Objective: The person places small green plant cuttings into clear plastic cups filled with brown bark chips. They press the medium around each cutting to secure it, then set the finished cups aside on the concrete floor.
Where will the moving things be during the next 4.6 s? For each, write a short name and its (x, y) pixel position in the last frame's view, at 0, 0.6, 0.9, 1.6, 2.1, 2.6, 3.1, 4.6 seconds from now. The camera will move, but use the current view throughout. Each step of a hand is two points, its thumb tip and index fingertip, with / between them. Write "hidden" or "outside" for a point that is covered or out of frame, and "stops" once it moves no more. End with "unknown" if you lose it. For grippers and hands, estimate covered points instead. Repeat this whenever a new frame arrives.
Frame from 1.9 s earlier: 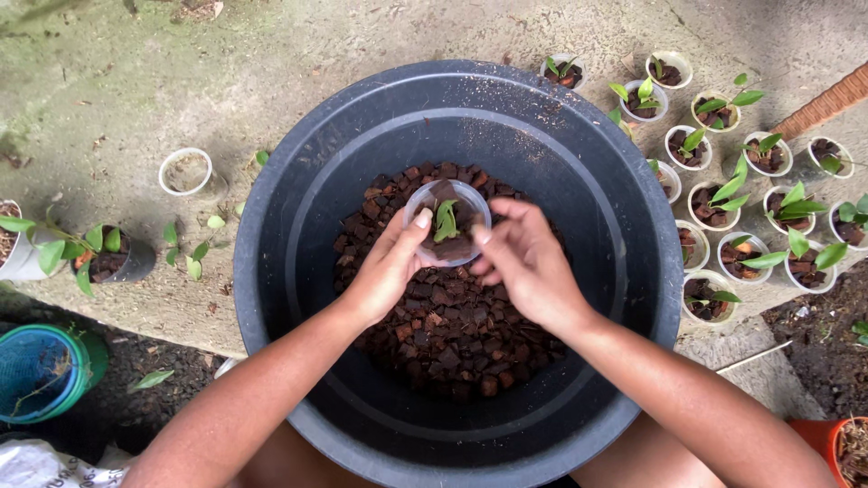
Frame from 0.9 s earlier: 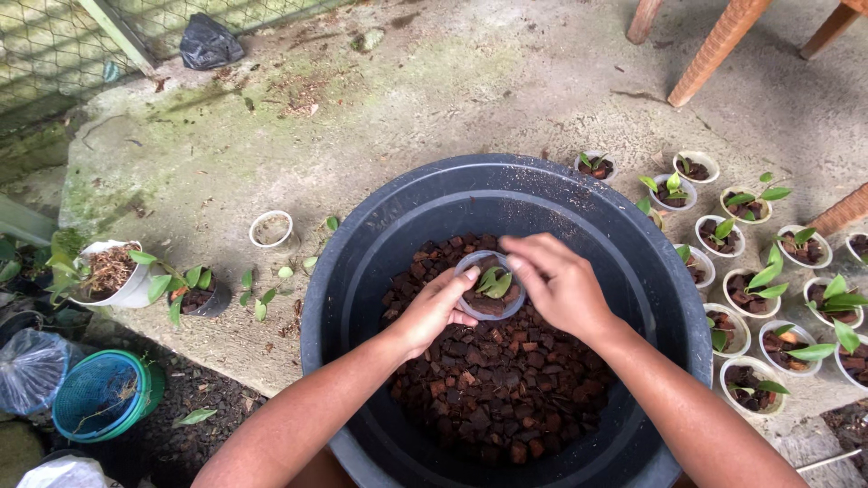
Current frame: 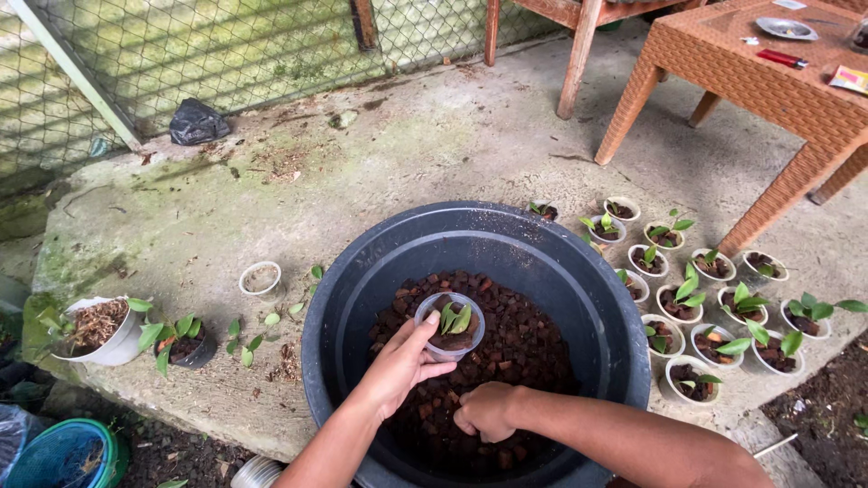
clear plastic cup with green cutting and bark chips: (450, 325) (448, 336) (446, 338) (431, 324) (441, 329) (440, 329) (438, 328) (449, 328)
small brown bark chip: hidden hidden hidden (474, 328) (468, 311) (459, 322) hidden hidden
left hand: (432, 314)/(446, 317) (429, 329)/(441, 336) (427, 329)/(439, 340) (408, 318)/(429, 314) (423, 319)/(439, 314) (424, 322)/(437, 322) (423, 318)/(433, 318) (438, 327)/(439, 315)
right hand: (487, 442)/(474, 434) (491, 434)/(478, 421) (492, 424)/(496, 417) (486, 336)/(479, 325) (483, 325)/(479, 315) (470, 346)/(462, 328) (472, 344)/(468, 327) (471, 323)/(480, 331)

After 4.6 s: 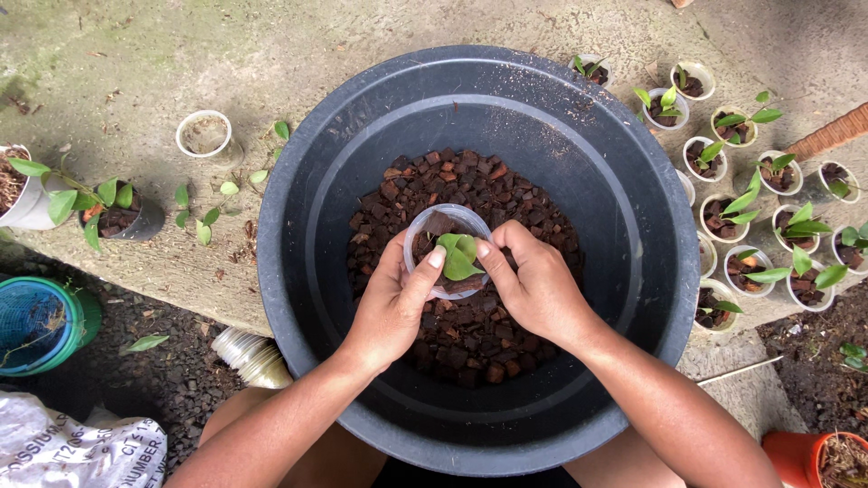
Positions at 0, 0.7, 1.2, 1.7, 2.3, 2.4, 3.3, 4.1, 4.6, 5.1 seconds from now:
clear plastic cup with green cutting and bark chips: (449, 251) (469, 297) (477, 305) (469, 296) (465, 292) (465, 293) (443, 253) (442, 248) stops
left hand: (434, 255)/(436, 228) (457, 301)/(457, 247) (465, 314)/(462, 261) (451, 282)/(465, 264) (447, 267)/(463, 258) (448, 266)/(464, 257) (414, 233)/(443, 234) stops
right hand: (479, 248)/(490, 257) (522, 249)/(523, 211) (471, 310)/(472, 282) (486, 272)/(480, 252) (486, 267)/(474, 243) (485, 266)/(475, 244) (486, 265)/(484, 227) (465, 292)/(468, 274) (465, 303)/(467, 278) (470, 301)/(458, 276)

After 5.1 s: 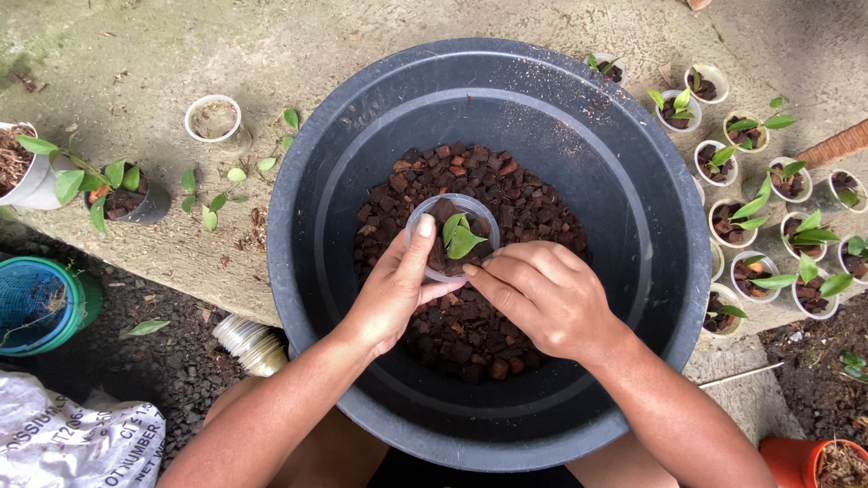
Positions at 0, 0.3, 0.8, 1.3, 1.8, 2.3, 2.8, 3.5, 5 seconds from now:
clear plastic cup with green cutting and bark chips: (453, 239) (452, 240) (453, 241) (453, 239) (457, 243) (459, 260) (459, 262) (465, 307) (462, 241)
left hand: (424, 222)/(454, 224) (431, 227)/(453, 223) (430, 231)/(453, 223) (431, 233)/(447, 223) (431, 240)/(447, 217) (428, 239)/(453, 224) (434, 240)/(461, 229) (458, 262)/(484, 267) (414, 232)/(441, 214)
right hand: (481, 294)/(471, 269) (481, 297)/(471, 268) (479, 293)/(486, 245) (466, 290)/(483, 250) (489, 247)/(477, 224) (489, 248)/(474, 230) (483, 252)/(474, 239) (474, 303)/(465, 293) (527, 307)/(526, 314)

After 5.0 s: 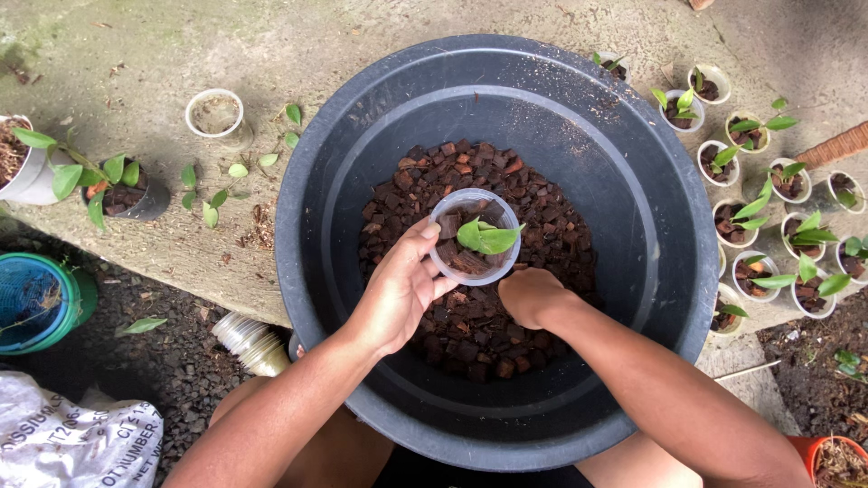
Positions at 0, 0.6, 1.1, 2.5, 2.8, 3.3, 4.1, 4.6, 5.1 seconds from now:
clear plastic cup with green cutting and bark chips: (475, 237) (480, 279) (486, 284) (492, 264) (491, 264) (498, 259) (491, 243) (492, 248) (493, 251)
small brown bark chip: hidden (530, 246) (507, 254) hidden hidden hidden hidden hidden hidden
left hand: (428, 228)/(453, 210) (448, 238)/(474, 226) (458, 235)/(491, 238) (470, 239)/(496, 247) (471, 239)/(495, 238) (481, 280)/(497, 234) (469, 250)/(482, 220) (469, 257)/(480, 223) (473, 260)/(487, 231)
right hand: (532, 304)/(531, 311) (553, 237)/(546, 225) (518, 260)/(520, 242) (509, 295)/(526, 254) (509, 290)/(524, 252) (516, 287)/(531, 249) (527, 246)/(527, 212) (535, 235)/(523, 223) (530, 234)/(530, 228)

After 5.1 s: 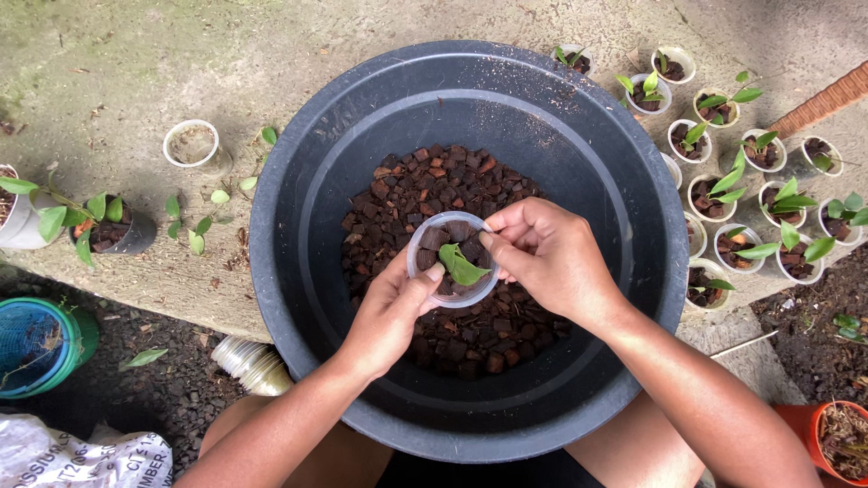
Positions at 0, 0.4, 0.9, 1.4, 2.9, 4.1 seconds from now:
clear plastic cup with green cutting and bark chips: (454, 259) (448, 274) (453, 305) (455, 306) (457, 288) (459, 289)
left hand: (433, 271)/(448, 239) (421, 277)/(451, 261) (422, 301)/(450, 289) (428, 302)/(455, 286) (435, 293)/(453, 259) (431, 273)/(453, 250)
right hand: (487, 239)/(488, 232) (484, 264)/(479, 241) (490, 324)/(488, 302) (505, 314)/(502, 314) (497, 297)/(493, 250) (480, 273)/(473, 256)

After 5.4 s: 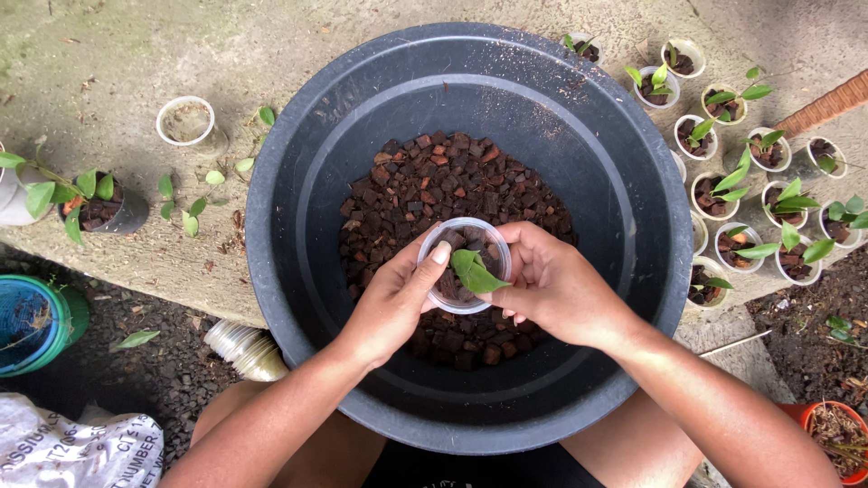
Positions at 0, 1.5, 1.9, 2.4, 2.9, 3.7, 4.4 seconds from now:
clear plastic cup with green cutting and bark chips: (464, 266) (492, 274) (481, 293) (471, 293) (481, 293) (478, 292) (507, 266)
left hand: (438, 251)/(458, 226) (485, 333)/(453, 244) (480, 350)/(440, 252) (473, 352)/(433, 253) (474, 349)/(445, 251) (474, 311)/(461, 260) (479, 299)/(439, 218)
right hand: (487, 296)/(482, 249) (528, 250)/(506, 235) (514, 262)/(492, 246) (503, 266)/(484, 244) (517, 275)/(507, 251) (513, 272)/(504, 249) (544, 249)/(529, 251)

